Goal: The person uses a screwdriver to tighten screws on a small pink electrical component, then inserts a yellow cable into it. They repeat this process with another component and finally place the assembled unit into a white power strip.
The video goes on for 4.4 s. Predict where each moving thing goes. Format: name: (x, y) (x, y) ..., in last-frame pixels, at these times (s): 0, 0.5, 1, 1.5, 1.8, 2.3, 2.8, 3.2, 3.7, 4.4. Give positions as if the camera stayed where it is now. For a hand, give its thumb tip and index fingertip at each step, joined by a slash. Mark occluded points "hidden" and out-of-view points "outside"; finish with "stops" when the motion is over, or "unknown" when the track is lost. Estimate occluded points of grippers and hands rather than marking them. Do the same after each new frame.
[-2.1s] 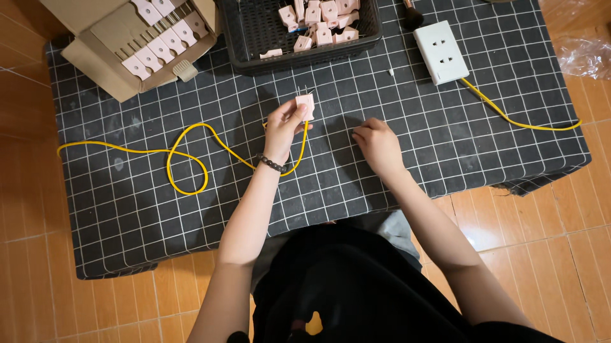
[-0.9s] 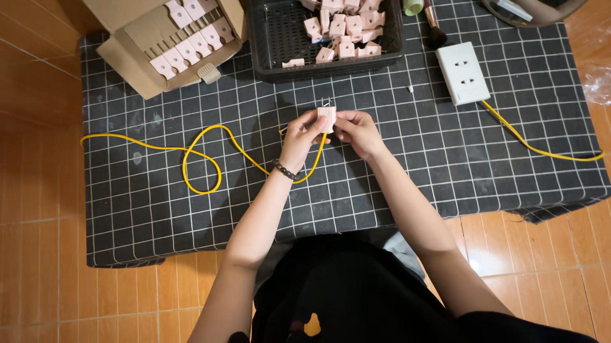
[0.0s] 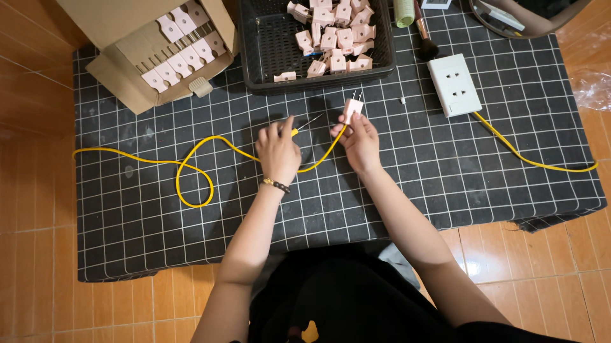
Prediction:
yellow-handled screwdriver: (296, 131) (310, 128) (314, 136) (312, 135) (309, 135) (302, 132) (304, 136) stops
left hand: (292, 144)/(292, 119) (311, 132)/(306, 123) (314, 142)/(313, 133) (311, 139)/(313, 134) (309, 137)/(307, 129) (305, 133)/(300, 130) (295, 130)/(292, 116) (299, 134)/(298, 121) (294, 131)/(289, 113) (309, 138)/(307, 120)
right hand: (356, 113)/(346, 112) (356, 112)/(357, 110) (352, 115)/(355, 113) (349, 117)/(354, 114) (342, 121)/(353, 116) (340, 124)/(352, 119) (342, 124)/(352, 118) stops

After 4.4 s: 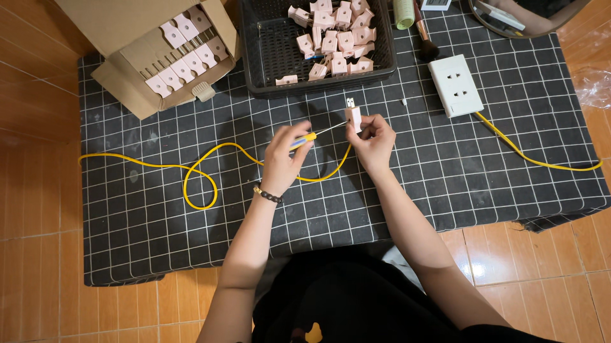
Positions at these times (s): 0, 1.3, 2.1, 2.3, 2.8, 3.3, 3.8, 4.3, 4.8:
pink plug with yellow cable: (354, 119) (350, 121) (352, 117) (356, 110) (353, 110) (349, 116) (350, 118) (348, 121) (375, 124)
yellow-handled screwdriver: (311, 136) (308, 139) (313, 140) (310, 136) (311, 139) (308, 139) (309, 135) (285, 117) (284, 118)
left hand: (312, 141)/(310, 123) (303, 138)/(299, 114) (313, 144)/(316, 136) (313, 142)/(310, 132) (313, 139)/(312, 135) (310, 139)/(312, 136) (311, 139)/(312, 130) (289, 129)/(289, 120) (348, 166)/(351, 141)
right hand: (349, 126)/(359, 119) (345, 127)/(355, 121) (348, 124)/(356, 117) (349, 118)/(355, 109) (346, 119)/(353, 112) (343, 122)/(353, 114) (344, 126)/(351, 119) (362, 111)/(348, 104) (383, 126)/(372, 109)

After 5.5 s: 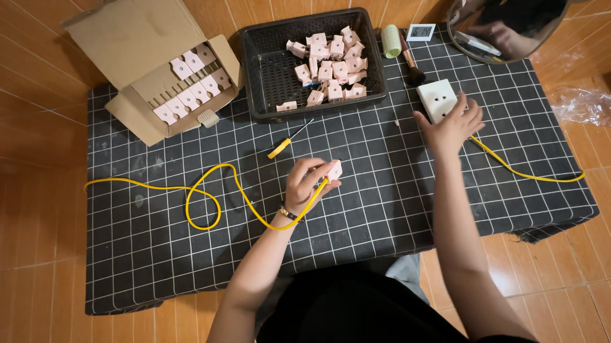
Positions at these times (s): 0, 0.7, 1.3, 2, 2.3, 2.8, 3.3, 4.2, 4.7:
pink plug with yellow cable: (333, 171) (304, 161) (312, 158) (312, 148) stops
white power strip: (443, 107) (334, 173) (325, 164) (330, 161) (328, 153) stops
left hand: (338, 180)/(333, 164) (315, 163)/(308, 150) (325, 165)/(320, 150) (328, 182)/(314, 141) (326, 174)/(314, 130) (325, 171)/(313, 134) (324, 169)/(312, 133) (325, 168)/(309, 128) (324, 167)/(314, 135)
right hand: (417, 116)/(461, 94) (342, 191)/(338, 158) (325, 188)/(329, 144) (335, 185)/(339, 136) (335, 176)/(337, 119) (335, 174)/(332, 128) (334, 175)/(331, 131) (334, 175)/(334, 122) (334, 173)/(334, 121)

